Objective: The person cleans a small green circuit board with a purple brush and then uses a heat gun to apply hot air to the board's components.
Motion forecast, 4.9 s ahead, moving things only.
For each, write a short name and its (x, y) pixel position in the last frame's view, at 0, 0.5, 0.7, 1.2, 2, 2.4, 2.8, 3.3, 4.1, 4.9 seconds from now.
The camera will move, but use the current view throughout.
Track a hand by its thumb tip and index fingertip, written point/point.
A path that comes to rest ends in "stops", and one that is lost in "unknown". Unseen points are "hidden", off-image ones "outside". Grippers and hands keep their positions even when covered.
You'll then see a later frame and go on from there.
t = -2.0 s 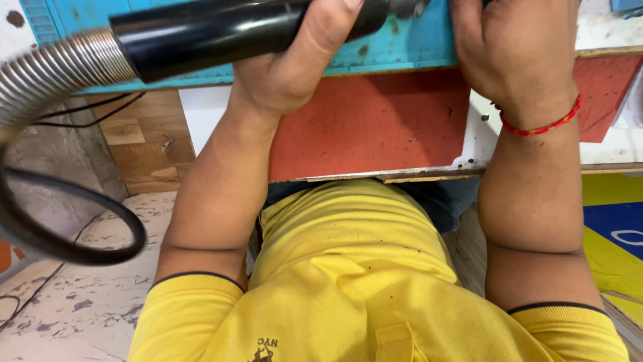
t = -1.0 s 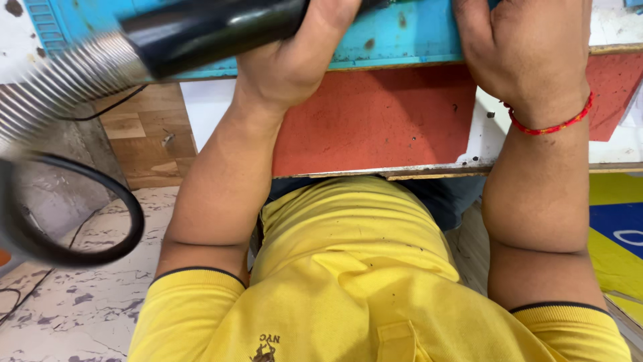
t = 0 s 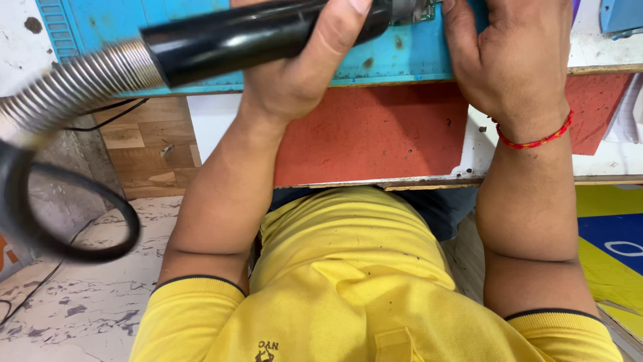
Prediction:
black heat gun with hose: (251, 38) (234, 41) (224, 33) (224, 28) (230, 20) outside outside (211, 10) outside (246, 23)
left hand: outside/(344, 17) outside/(338, 22) outside/(339, 12) outside/(339, 13) outside/(335, 4) outside outside outside outside outside
right hand: (471, 18)/(466, 5) (473, 18)/(467, 5) (470, 13)/(464, 7) (468, 15)/(465, 19) unknown

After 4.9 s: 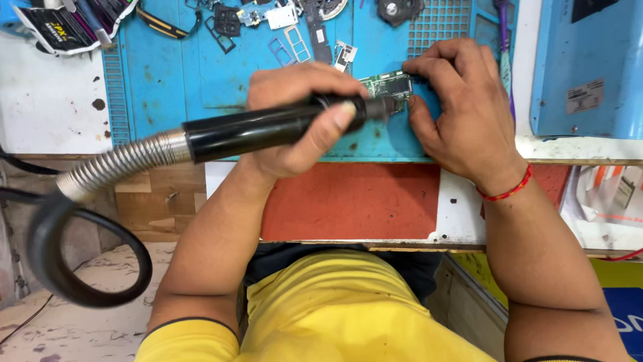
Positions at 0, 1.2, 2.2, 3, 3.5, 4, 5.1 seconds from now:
black heat gun with hose: (261, 129) (253, 108) (258, 119) (257, 125) (266, 136) (255, 119) (254, 131)
left hand: (351, 97)/(356, 77) (335, 86)/(342, 76) (341, 89)/(336, 90) (338, 95)/(342, 98) (347, 97)/(351, 83) (340, 84)/(347, 67) (342, 100)/(347, 84)
right hand: (417, 93)/(414, 65) (419, 98)/(412, 72) (430, 100)/(424, 76) (433, 106)/(426, 80) (431, 102)/(424, 75) (428, 95)/(423, 71) (430, 101)/(419, 74)

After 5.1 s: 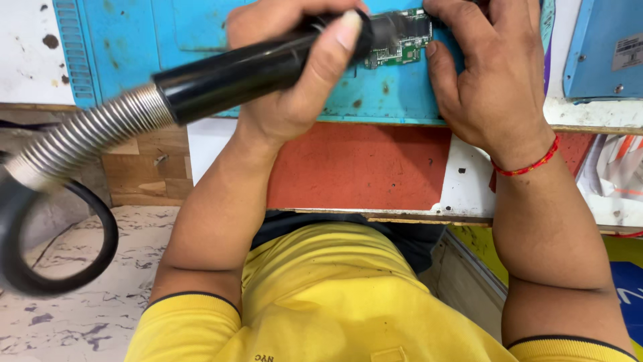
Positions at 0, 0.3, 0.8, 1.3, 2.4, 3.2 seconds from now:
black heat gun with hose: (246, 72) (246, 61) (253, 72) (249, 69) (251, 68) (271, 75)
left hand: (353, 34)/(359, 19) (349, 26)/(354, 27) (353, 33)/(356, 24) (352, 36)/(356, 34) (361, 28)/(366, 25) (376, 54)/(379, 31)
right hand: (448, 55)/(439, 20) (448, 57)/(439, 20) (455, 58)/(444, 22) (459, 61)/(448, 27) (459, 61)/(449, 29) (456, 66)/(446, 31)

